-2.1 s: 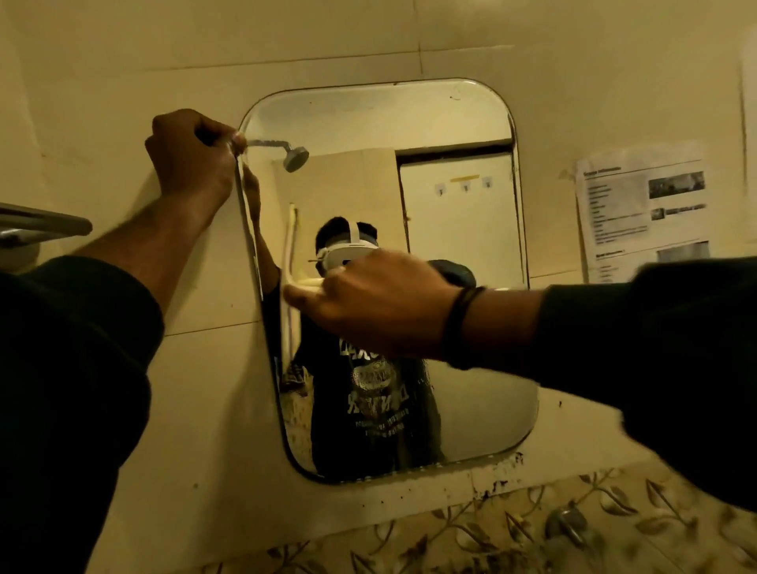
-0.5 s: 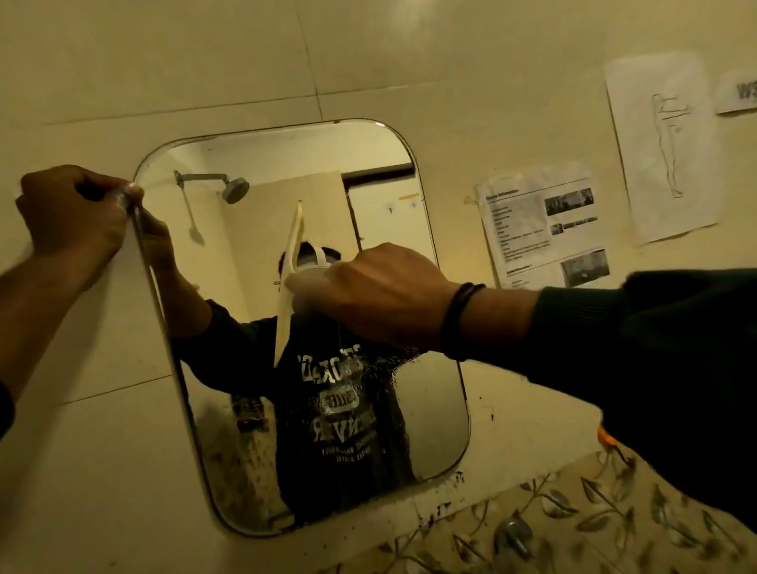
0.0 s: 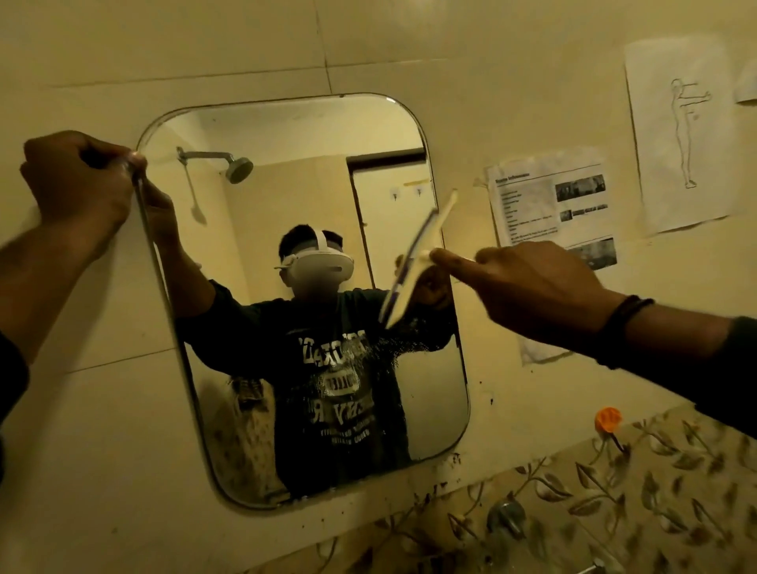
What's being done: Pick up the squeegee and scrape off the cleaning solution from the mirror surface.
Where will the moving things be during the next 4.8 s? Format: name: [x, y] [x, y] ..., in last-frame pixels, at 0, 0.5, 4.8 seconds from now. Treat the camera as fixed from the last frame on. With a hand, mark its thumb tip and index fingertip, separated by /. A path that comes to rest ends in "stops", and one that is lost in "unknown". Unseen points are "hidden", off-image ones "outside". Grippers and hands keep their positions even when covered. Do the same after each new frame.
white squeegee with blue blade: [246, 305] [194, 352] [362, 352]

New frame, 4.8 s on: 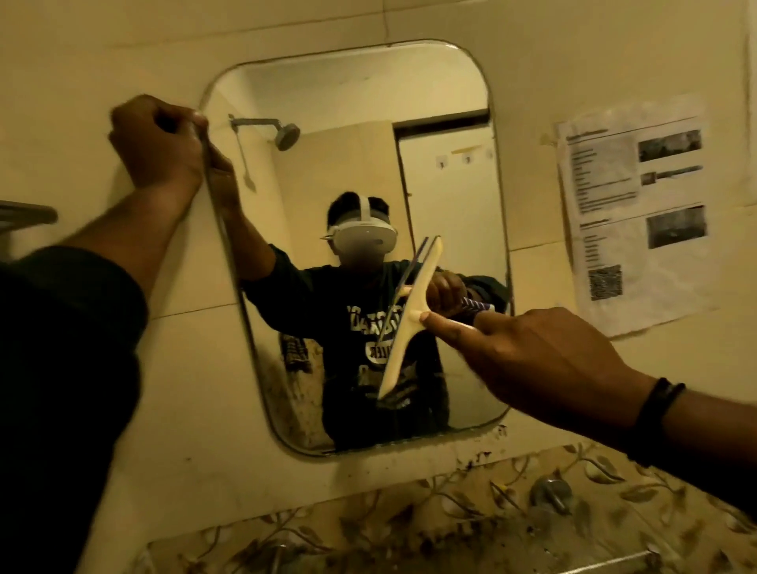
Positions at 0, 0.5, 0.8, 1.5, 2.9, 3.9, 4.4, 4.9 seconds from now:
white squeegee with blue blade: [416, 316] [250, 342] [288, 345] [343, 356] [513, 355] [498, 365] [488, 371] [302, 445]
left hand: [197, 113]/[193, 114] [197, 117]/[195, 114] [198, 115]/[194, 112] [191, 108]/[189, 111] [281, 277]/[224, 270] unknown
right hand: [489, 362]/[441, 306] [277, 357]/[253, 330] [333, 363]/[298, 333] [376, 372]/[366, 358] [551, 406]/[512, 352] unknown

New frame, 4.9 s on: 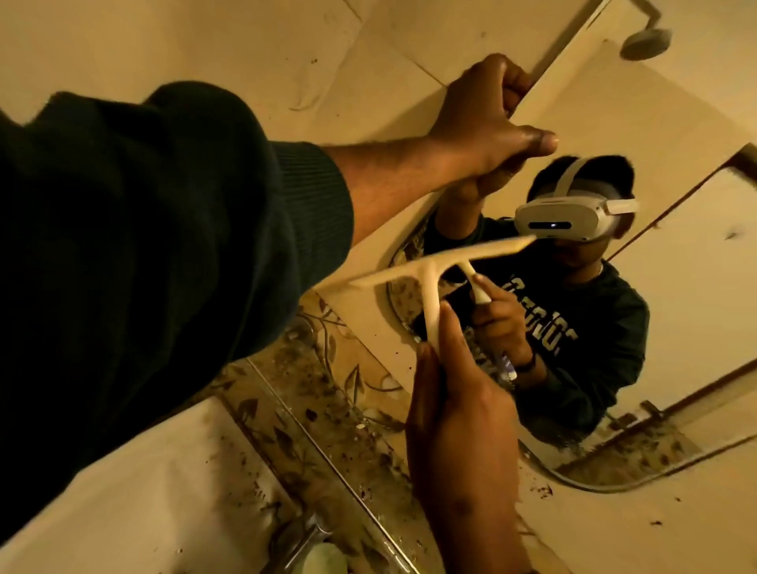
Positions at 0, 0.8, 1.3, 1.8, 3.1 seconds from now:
white squeegee with blue blade: [429, 282] [394, 283] [424, 362] [450, 382] [458, 368]
left hand: [550, 142]/[512, 91] [550, 137]/[511, 88] [551, 141]/[515, 87] [573, 139]/[543, 85] [563, 137]/[518, 87]
right hand: [414, 349]/[439, 291] [382, 330]/[402, 284] [391, 461]/[413, 396] [433, 473]/[458, 415] [452, 437]/[470, 390]

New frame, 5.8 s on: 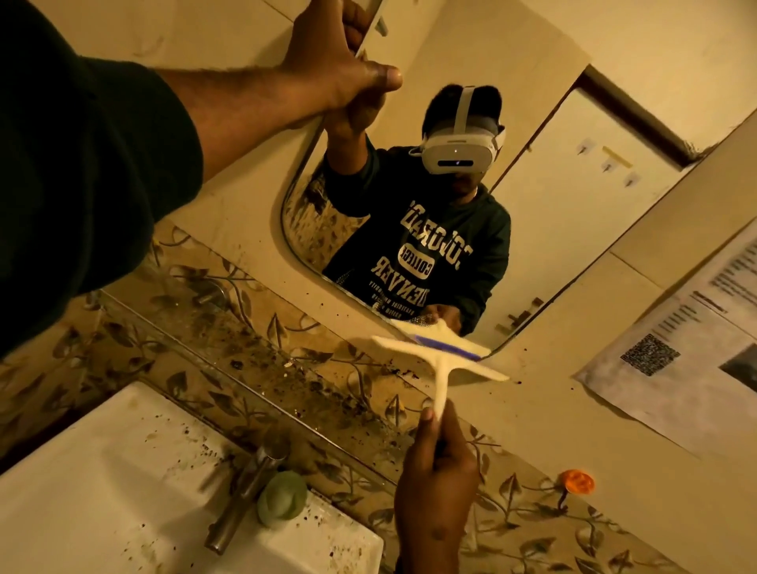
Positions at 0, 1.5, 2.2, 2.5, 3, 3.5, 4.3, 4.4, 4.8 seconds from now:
white squeegee with blue blade: [442, 372] [374, 258] [368, 272] [490, 32] [391, 220] [378, 254] [325, 289] [344, 302] [396, 344]
left hand: [401, 74]/[368, 36] [341, 27]/[350, 51] [259, 166]/[286, 163] [268, 185]/[282, 190] [263, 184]/[287, 194] [254, 204]/[286, 199] [253, 205]/[278, 196] [252, 205]/[276, 197] [245, 210]/[273, 198]
right hand: [433, 410]/[436, 390] [351, 297]/[332, 304] [342, 320]/[323, 333] [464, 82]/[426, 103] [362, 266]/[350, 284] [354, 303]/[358, 323] [315, 339]/[328, 353] [333, 359]/[344, 368] [379, 397]/[391, 415]

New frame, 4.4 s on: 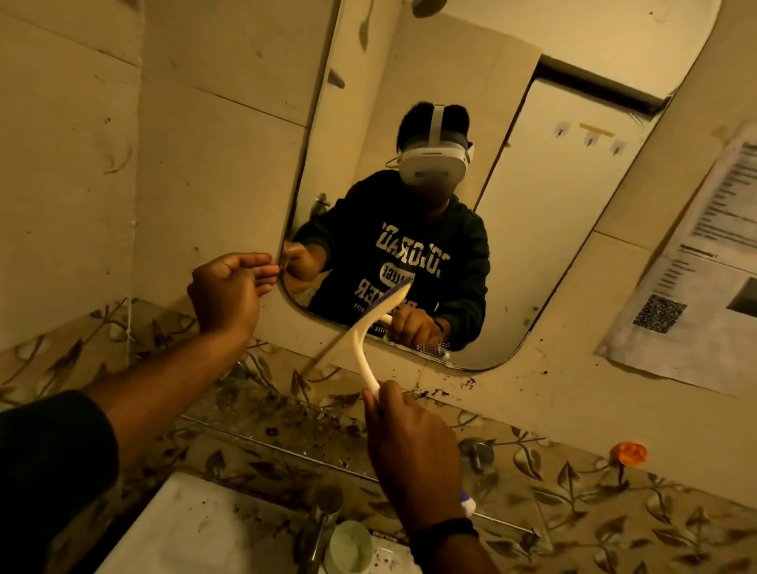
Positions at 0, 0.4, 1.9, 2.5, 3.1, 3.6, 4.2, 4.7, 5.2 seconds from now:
white squeegee with blue blade: [358, 343] [418, 369] [473, 412] [491, 375] [446, 423] [483, 404] [658, 458] outside outside
left hand: [247, 275]/[268, 262] [242, 282]/[265, 264] [241, 285]/[264, 264] [241, 286]/[263, 265] [243, 288]/[266, 264] [334, 317]/[339, 307] [490, 427]/[484, 379] outside outside
right hand: [363, 402]/[376, 407] [417, 427]/[433, 440] [469, 445]/[453, 463] [483, 405]/[461, 430] [441, 451]/[427, 475] [478, 441]/[456, 473] [663, 512]/[624, 541] outside outside

